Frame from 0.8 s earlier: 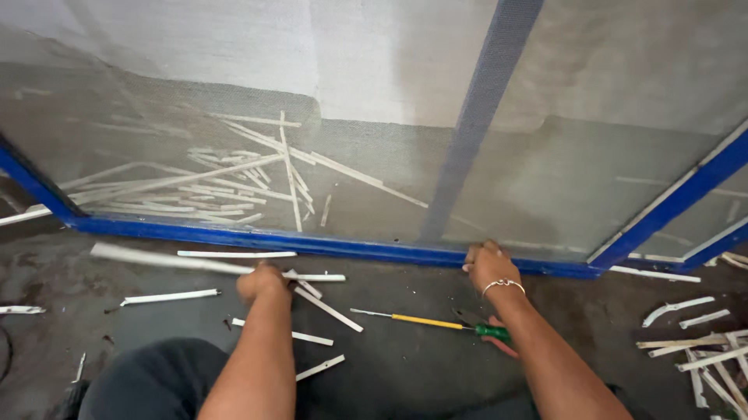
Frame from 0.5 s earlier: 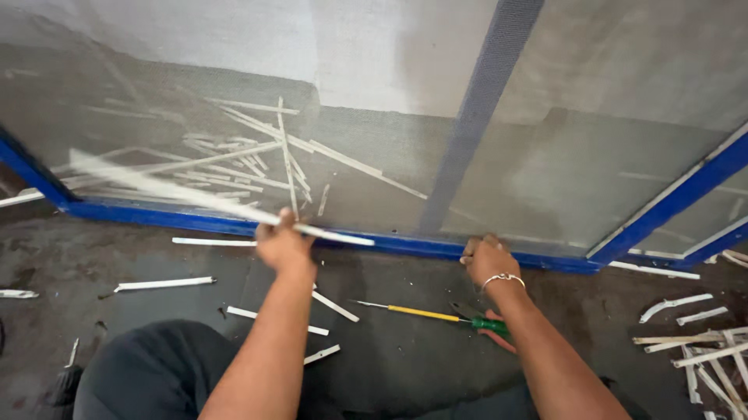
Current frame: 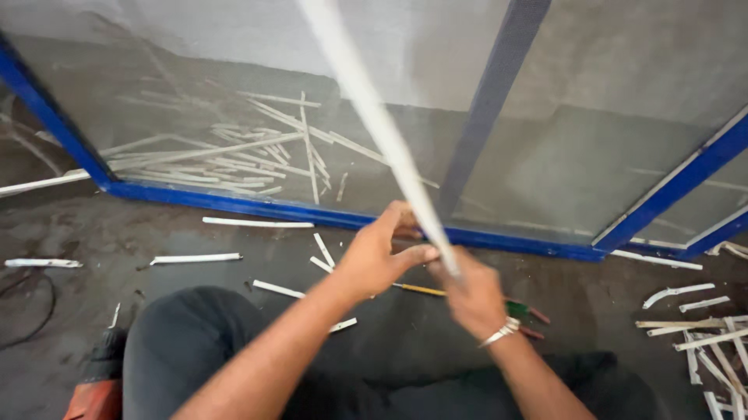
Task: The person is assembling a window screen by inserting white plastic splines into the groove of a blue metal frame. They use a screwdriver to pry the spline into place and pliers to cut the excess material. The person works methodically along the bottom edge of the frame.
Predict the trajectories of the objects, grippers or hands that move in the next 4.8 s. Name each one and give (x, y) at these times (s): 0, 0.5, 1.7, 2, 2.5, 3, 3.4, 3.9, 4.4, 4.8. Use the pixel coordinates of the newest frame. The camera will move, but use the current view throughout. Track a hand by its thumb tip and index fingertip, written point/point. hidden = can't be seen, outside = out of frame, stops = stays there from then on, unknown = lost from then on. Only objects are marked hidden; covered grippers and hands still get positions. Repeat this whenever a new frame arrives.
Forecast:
long white plastic spline: (380, 128) hidden (676, 293) stops
bunch of short white spline offcuts: (298, 292) (298, 292) (318, 243) (373, 258) (468, 241) hidden hidden hidden hidden hidden
pair of white spline offcuts: (196, 258) (260, 224) (254, 243) (286, 245) (451, 267) hidden hidden hidden hidden hidden
left hand: (423, 247)/(412, 214) (242, 268)/(255, 238) (246, 243)/(252, 230) (290, 250)/(281, 247) (451, 231)/(449, 245) (282, 273)/(267, 260) (295, 300)/(283, 285) (269, 268)/(256, 257) (297, 274)/(293, 262) (297, 249)/(299, 250)
right hand: (439, 263)/(442, 252) (403, 323)/(423, 278) (346, 285)/(350, 263) (373, 292)/(369, 276) (449, 267)/(447, 262) (523, 294)/(536, 267) (490, 319)/(495, 282) (398, 332)/(392, 322) (388, 265)/(384, 255) (381, 249)/(381, 242)

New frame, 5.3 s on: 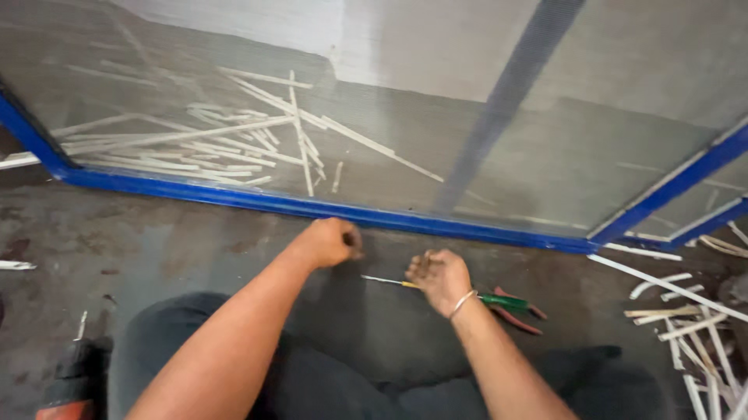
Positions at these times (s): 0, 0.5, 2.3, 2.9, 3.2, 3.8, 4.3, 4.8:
blue metal screen frame: (351, 105) (351, 105) (463, 90) (433, 112) (432, 122) (435, 132) stops
green and yellow screwdriver: (477, 296) (477, 296) (477, 296) (477, 296) (477, 296) (408, 289) (474, 246) (585, 220)
red-handled pliers: (510, 309) (510, 309) (510, 309) (510, 309) (510, 309) (490, 309) (495, 299) (480, 299)
left hand: (359, 258)/(356, 244) (342, 250)/(339, 230) (209, 64)/(162, 37) (264, 85)/(238, 61) (258, 120)/(209, 78) (449, 310)/(454, 279) (452, 212)/(438, 216) (517, 162)/(495, 189)
right hand: (428, 251)/(418, 252) (639, 261)/(616, 254) unknown

